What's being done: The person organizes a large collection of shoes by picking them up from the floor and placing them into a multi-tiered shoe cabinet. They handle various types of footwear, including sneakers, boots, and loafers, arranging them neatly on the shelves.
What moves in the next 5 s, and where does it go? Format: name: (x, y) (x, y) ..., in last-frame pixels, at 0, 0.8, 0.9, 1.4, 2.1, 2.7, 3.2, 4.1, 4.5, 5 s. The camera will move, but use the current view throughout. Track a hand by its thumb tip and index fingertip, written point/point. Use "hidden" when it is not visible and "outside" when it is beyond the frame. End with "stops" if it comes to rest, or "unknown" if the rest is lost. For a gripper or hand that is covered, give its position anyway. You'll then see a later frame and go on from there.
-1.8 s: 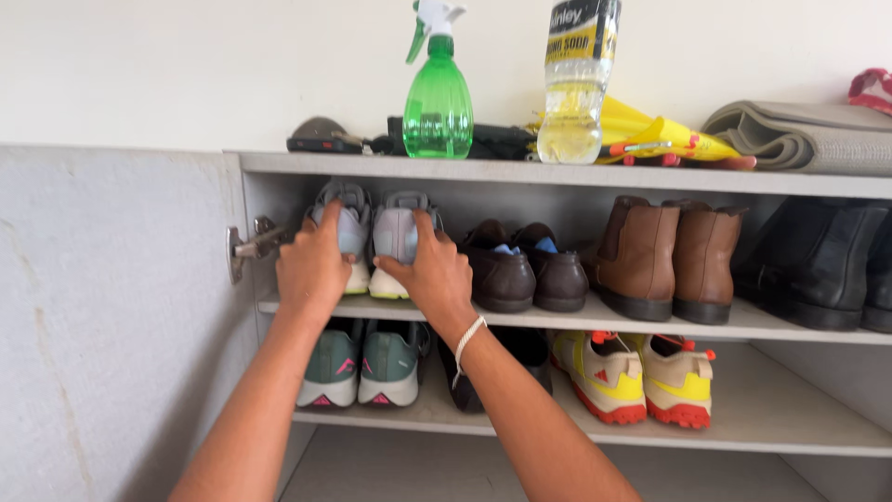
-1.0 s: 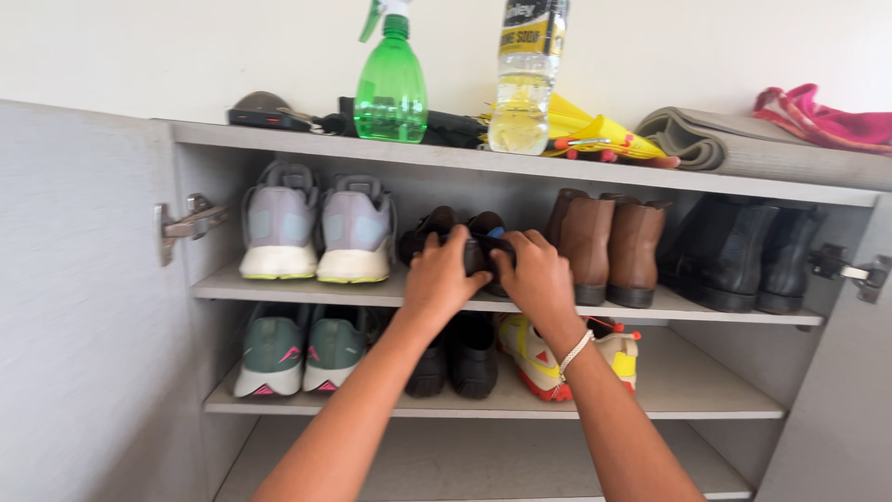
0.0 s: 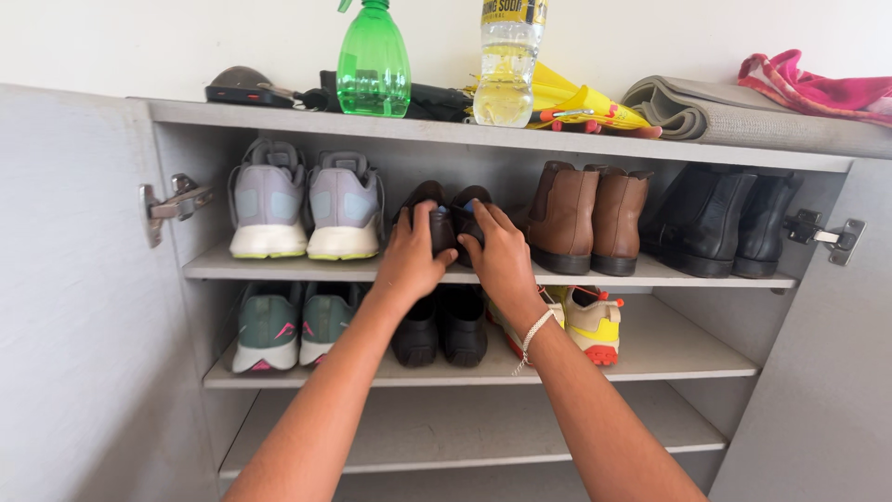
dark brown loafer: (425, 219) (472, 263) stops
dark brown loafer: (471, 220) (507, 270) stops
left hand: (456, 255)/(429, 205) outside outside unknown
right hand: (464, 236)/(477, 198) outside outside unknown

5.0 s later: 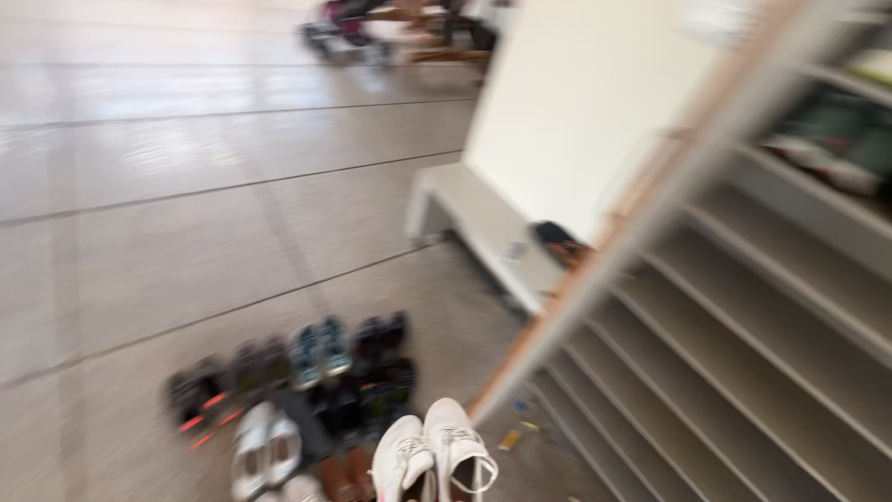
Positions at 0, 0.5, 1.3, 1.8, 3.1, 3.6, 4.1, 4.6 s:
white sneaker with red heel stripe: (404, 463) (537, 400) outside outside outside outside outside outside
white sneaker with red heel stripe: (450, 456) (597, 423) outside outside outside outside outside outside
left hand: outside/(420, 480) (550, 441)/(566, 426) outside outside outside outside outside outside

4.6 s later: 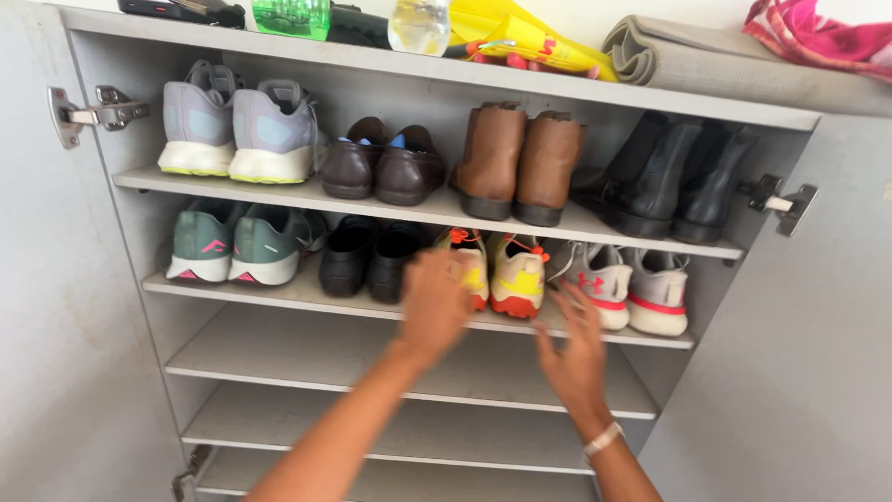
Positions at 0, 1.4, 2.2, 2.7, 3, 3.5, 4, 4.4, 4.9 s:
left hand: (466, 292)/(470, 265) (410, 288)/(390, 254) outside/(301, 448) outside unknown
right hand: (537, 327)/(554, 296) (455, 295)/(490, 260) (412, 362)/(447, 305) outside outside outside outside outside outside

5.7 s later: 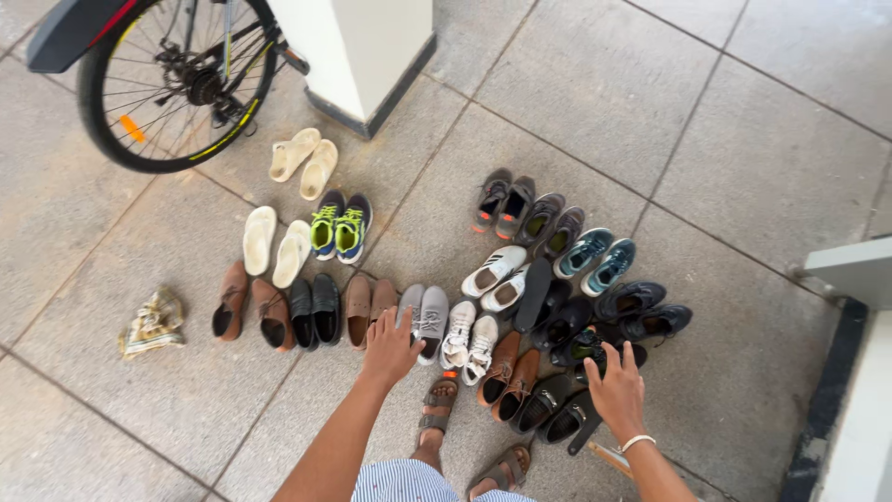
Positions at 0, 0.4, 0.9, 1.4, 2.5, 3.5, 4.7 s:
navy and neon green sneaker: (328, 226) (328, 226) (328, 226) (328, 226) (328, 226) (308, 241) (452, 363)
navy and neon green sneaker: (353, 229) (353, 229) (353, 229) (353, 229) (353, 229) (343, 242) (468, 486)
left hand: (422, 344)/(408, 306) (428, 343)/(420, 304) (431, 350)/(420, 312) (384, 383)/(366, 348) (301, 306)/(294, 304) (318, 280)/(323, 287) (436, 383)/(428, 385)
right hand: (588, 360)/(606, 342) (590, 381)/(611, 365) (587, 383)/(607, 366) (530, 348)/(541, 328) (348, 287)/(357, 296) (359, 271)/(355, 285) (469, 501)/(443, 495)

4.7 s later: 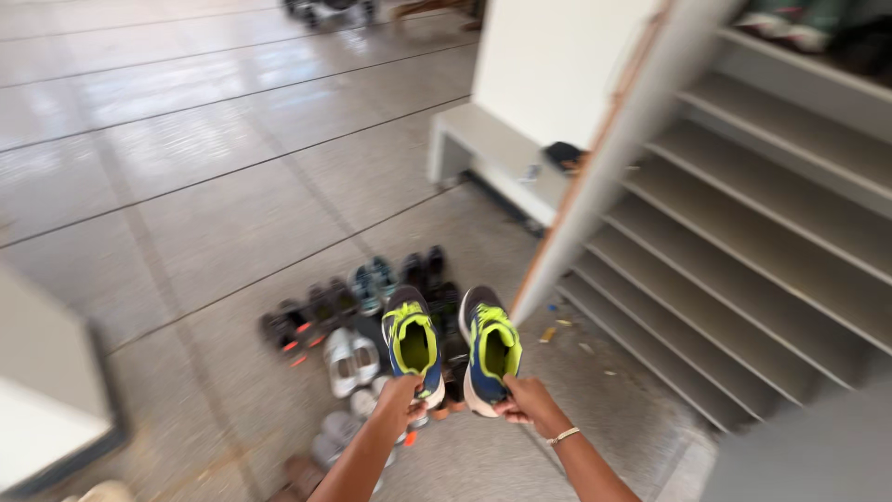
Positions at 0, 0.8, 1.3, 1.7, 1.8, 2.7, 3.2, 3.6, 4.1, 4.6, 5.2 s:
navy and neon green sneaker: (411, 339) (653, 285) (820, 211) outside outside outside (887, 219) stops
navy and neon green sneaker: (489, 349) (708, 318) (867, 245) outside outside outside outside stops
left hand: (421, 374)/(419, 383) (647, 319)/(637, 326) (795, 236)/(780, 241) outside/(888, 223) outside outside outside (725, 231)/(717, 219) (490, 282)/(474, 269) (452, 297)/(434, 287) (442, 288)/(425, 282)
right hand: (505, 371)/(496, 395) (707, 344)/(694, 356) (863, 275)/(827, 291) outside outside outside outside (780, 227)/(780, 241) (569, 247)/(575, 258) (517, 258)/(524, 263) (487, 259)/(492, 264)

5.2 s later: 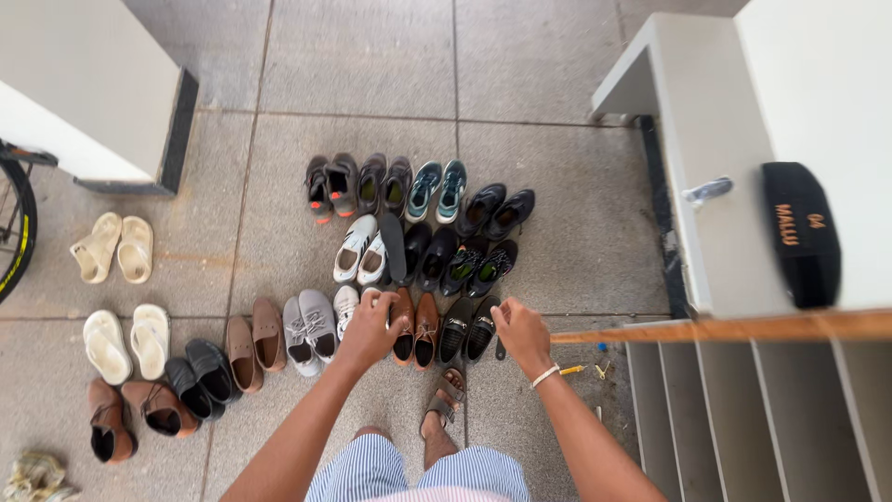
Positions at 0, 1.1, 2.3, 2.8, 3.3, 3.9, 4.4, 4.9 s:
black slip-on shoe: (414, 251) (424, 257) (365, 224) (433, 315) (625, 385) outside outside outside
black slip-on shoe: (438, 258) (446, 256) (469, 246) (493, 364) (671, 464) outside outside outside
left hand: (405, 320)/(394, 297) (409, 296)/(411, 292) (350, 251)/(357, 240) (420, 340)/(429, 321) (577, 428)/(602, 414) outside outside outside
right hand: (494, 308)/(502, 314) (433, 290)/(442, 286) (469, 271)/(461, 283) (489, 389)/(490, 390) (617, 480)/(636, 492) outside outside outside

